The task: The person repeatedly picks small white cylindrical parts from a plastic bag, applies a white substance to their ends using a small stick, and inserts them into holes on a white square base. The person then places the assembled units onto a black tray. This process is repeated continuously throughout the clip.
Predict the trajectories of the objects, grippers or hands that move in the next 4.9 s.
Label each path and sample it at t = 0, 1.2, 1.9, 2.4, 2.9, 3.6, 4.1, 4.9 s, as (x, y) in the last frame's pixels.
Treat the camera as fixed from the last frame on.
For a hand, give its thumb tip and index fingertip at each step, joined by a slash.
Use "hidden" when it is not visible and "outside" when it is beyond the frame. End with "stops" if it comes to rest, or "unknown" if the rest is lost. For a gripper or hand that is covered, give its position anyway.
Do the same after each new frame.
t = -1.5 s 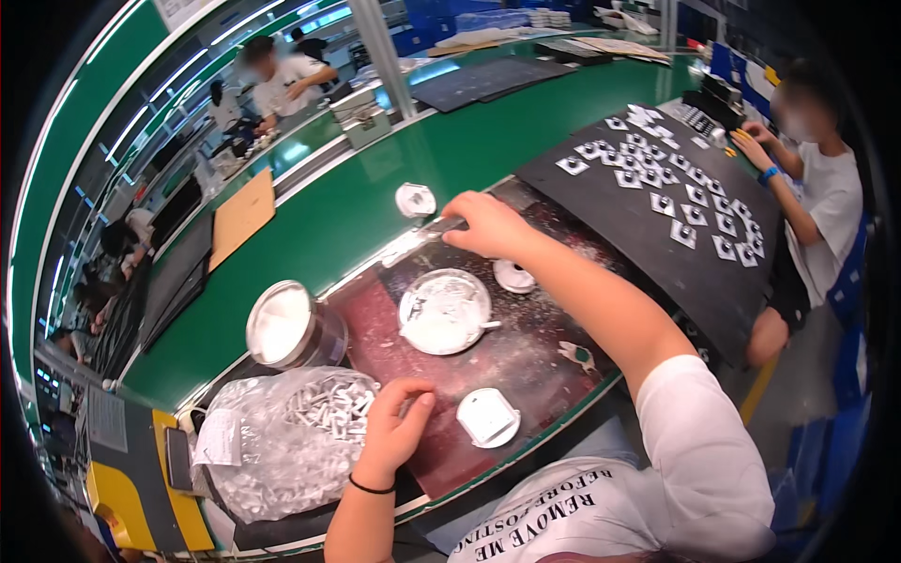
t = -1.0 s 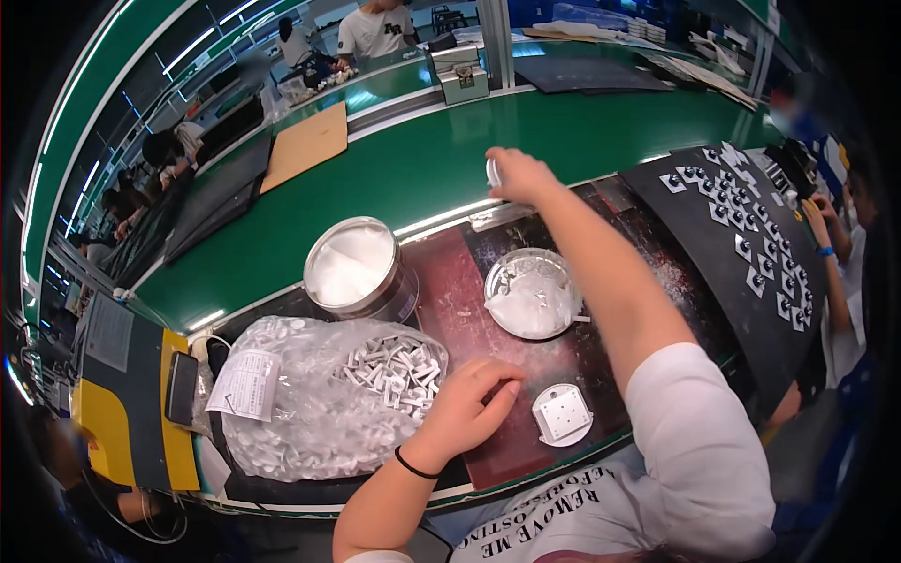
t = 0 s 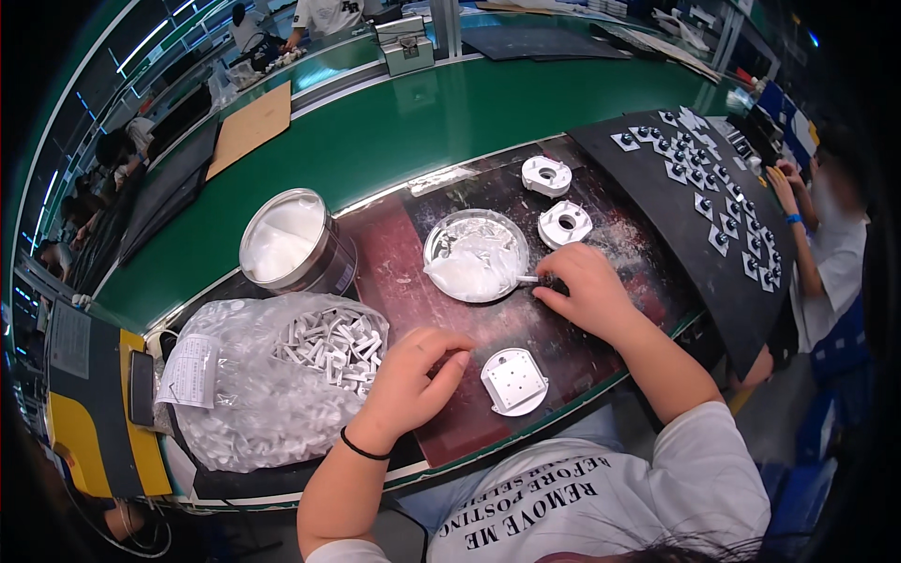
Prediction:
white round housing with square plate: (514, 381) (514, 381) (513, 383) (513, 385) (505, 387) (506, 383) (461, 162) (495, 147)
white pin with disc head: (531, 279) (555, 317) (517, 345) (516, 349) (529, 347) (513, 358) hidden hidden
left hand: (462, 359)/(466, 348) (463, 362)/(469, 350) (516, 419)/(484, 313) (517, 419)/(492, 312) (518, 415)/(500, 313) (524, 418)/(501, 314) (445, 221)/(377, 154) (583, 243)/(572, 199)
right hand: (542, 293)/(544, 275) (556, 323)/(544, 309) (512, 359)/(503, 344) (512, 364)/(501, 350) (523, 362)/(514, 348) (596, 340)/(586, 328) (580, 353)/(573, 351) (579, 360)/(569, 358)

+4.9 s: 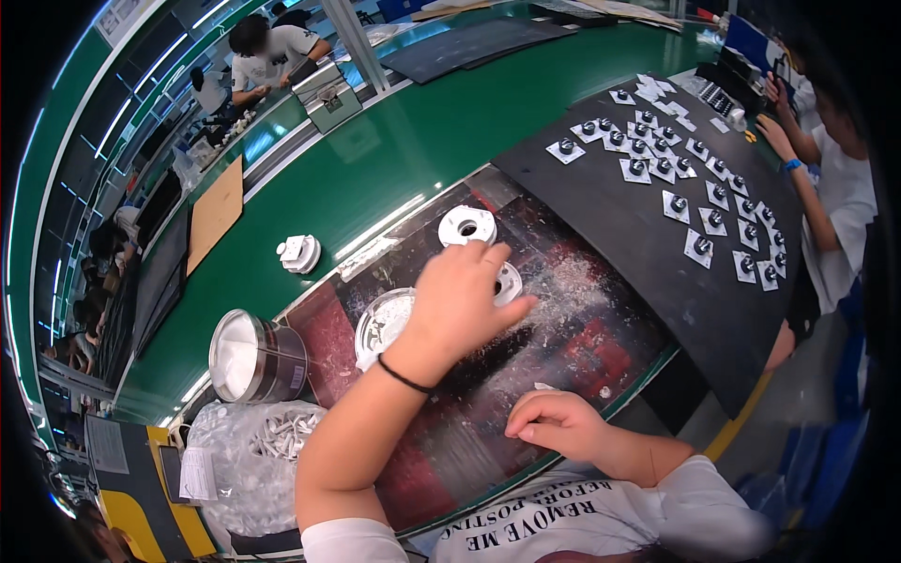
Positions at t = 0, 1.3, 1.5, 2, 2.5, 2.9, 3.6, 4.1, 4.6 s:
white round housing with center hole: (503, 284) (462, 462) (459, 466) (459, 471) (458, 474) (459, 475) (453, 494) (439, 498) (425, 501)
white square plate with black knob: (700, 246) (700, 246) (700, 246) (696, 244) (694, 242) (696, 238) (513, 463) (422, 514) (436, 478)
left hand: (519, 298)/(499, 249) (488, 474)/(447, 429) (486, 476)/(444, 429) (488, 485)/(452, 424) (485, 486)/(451, 426) (483, 485)/(454, 427) (472, 479)/(460, 474) (436, 503)/(439, 511) (439, 498)/(400, 476)
right hand: (521, 433)/(509, 433) (693, 264)/(695, 218) (695, 261)/(694, 214) (693, 258)/(692, 208) (694, 253)/(687, 208) (695, 249)/(689, 205) (543, 448)/(502, 390) (473, 522)/(437, 453) (470, 485)/(446, 421)

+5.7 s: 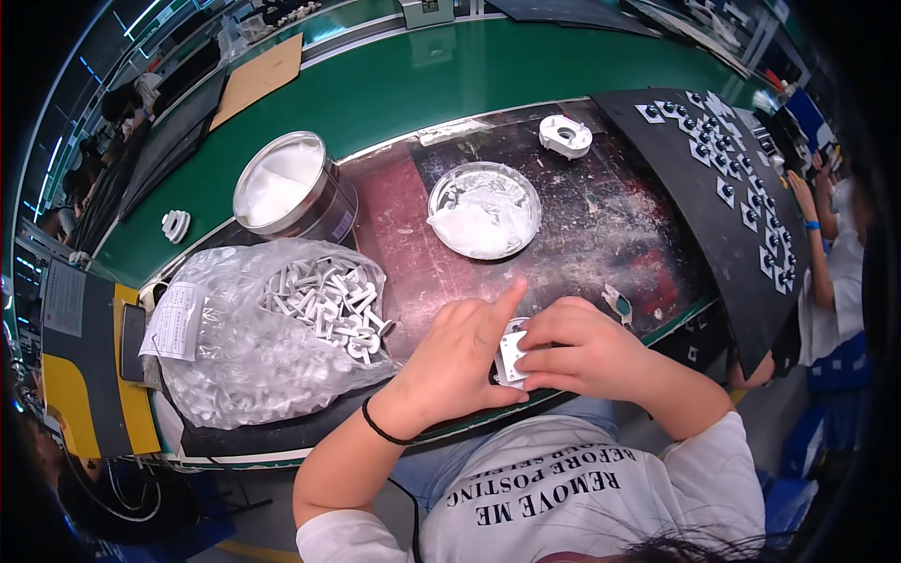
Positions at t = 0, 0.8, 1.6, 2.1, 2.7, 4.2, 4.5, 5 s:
left hand: (518, 390)/(522, 274) (517, 389)/(518, 276) (380, 322)/(373, 291) (371, 285)/(369, 278) (456, 310)/(436, 233) (452, 306)/(431, 236) (456, 310)/(436, 239) (461, 317)/(440, 238)
right hand: (534, 390)/(527, 368) (537, 382)/(525, 363) (599, 346)/(597, 333) (610, 345)/(609, 334) (470, 340)/(453, 312) (546, 231)/(547, 225) (553, 226)/(554, 217) (551, 229)/(554, 219)

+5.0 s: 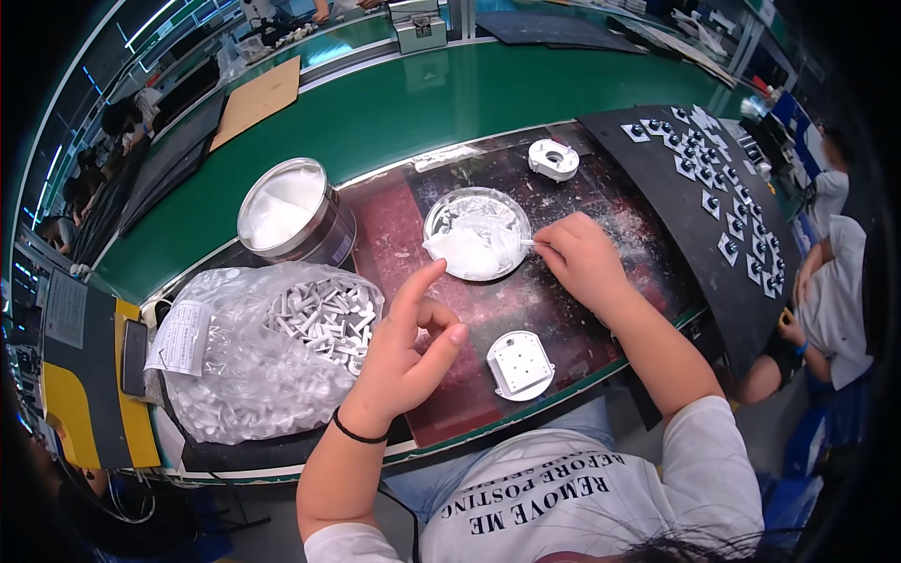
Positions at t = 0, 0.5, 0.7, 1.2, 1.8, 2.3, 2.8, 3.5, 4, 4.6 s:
white pin with disc head: (528, 242) (528, 248) (528, 248) (534, 245) (541, 255) (539, 272) (527, 323) (524, 335) (522, 337) (539, 338)
left hand: (457, 335)/(436, 261) (458, 336)/(438, 262) (458, 336)/(438, 262) (457, 335)/(440, 263) (464, 338)/(466, 291) (481, 354)/(483, 298) (514, 402)/(493, 285) (509, 401)/(504, 293) (512, 400)/(509, 294) (520, 399)/(513, 298)
right hand: (541, 249)/(544, 239) (540, 254)/(541, 245) (541, 253)/(542, 246) (545, 250)/(548, 242) (553, 267)/(545, 260) (549, 288)/(534, 279) (519, 338)/(512, 324) (531, 345)/(518, 332) (568, 349)/(550, 329) (561, 353)/(544, 325)

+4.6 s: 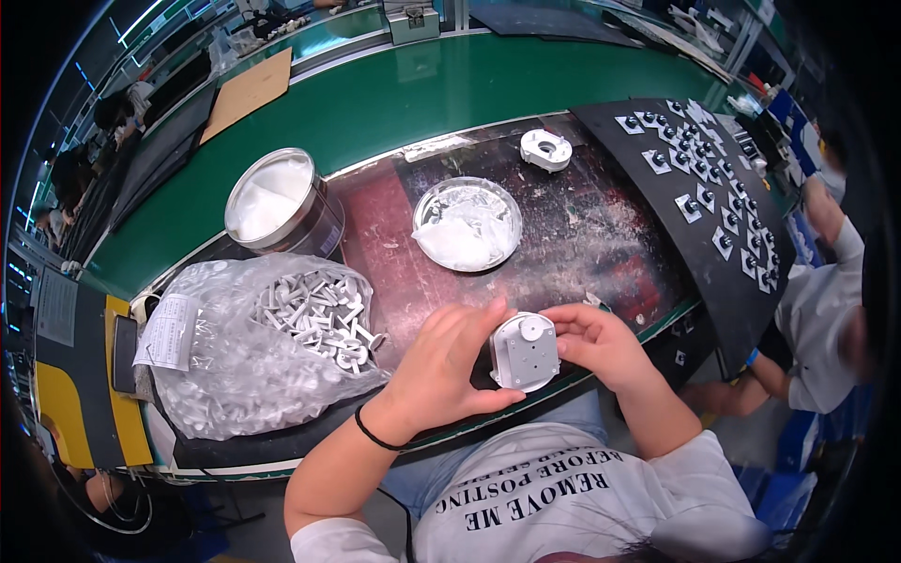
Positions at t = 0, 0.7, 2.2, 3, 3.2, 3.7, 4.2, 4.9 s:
white round housing with center hole: (546, 149) (546, 149) (543, 311) (509, 323) (510, 340) (492, 326) (523, 334) (517, 329)
white round housing with center hole: (522, 353) (453, 119) (333, 145) stops
white pin with disc head: (531, 329) (458, 90) (334, 120) (334, 120) (334, 120) (334, 120) (334, 120) hidden
white square plate with black knob: (529, 358) (454, 105) (330, 133) (330, 133) (330, 133) (330, 133) hidden hidden
left hand: (512, 392)/(503, 289) (504, 359)/(483, 270) (507, 368)/(511, 296) (507, 369)/(482, 274) (513, 380)/(492, 276) (509, 355)/(464, 278) (512, 380)/(507, 296) (447, 333)/(444, 307)
right hand: (553, 345)/(536, 317) (476, 110)/(472, 112) (560, 272)/(532, 274) (530, 341)/(522, 296) (534, 340)/(516, 299) (521, 357)/(506, 291) (535, 299)/(518, 288) (589, 343)/(589, 318)

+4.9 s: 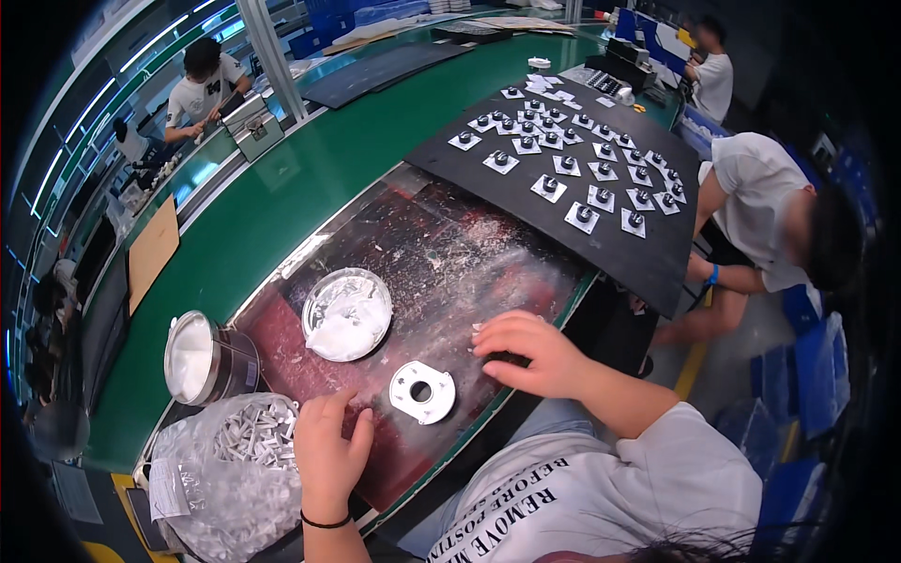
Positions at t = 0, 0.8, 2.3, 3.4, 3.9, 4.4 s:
white square plate with black knob: (583, 215) (583, 215) (400, 421) (417, 399) stops
left hand: (365, 415)/(352, 396) (367, 417)/(353, 401) (396, 425)/(407, 425) (445, 434)/(372, 365) (449, 419)/(383, 358) (449, 414)/(389, 357)
right hand: (490, 370)/(479, 349) (565, 256)/(593, 212) (443, 437)/(404, 378) (453, 402)/(417, 389) (454, 400)/(419, 394) (458, 401)/(425, 393)

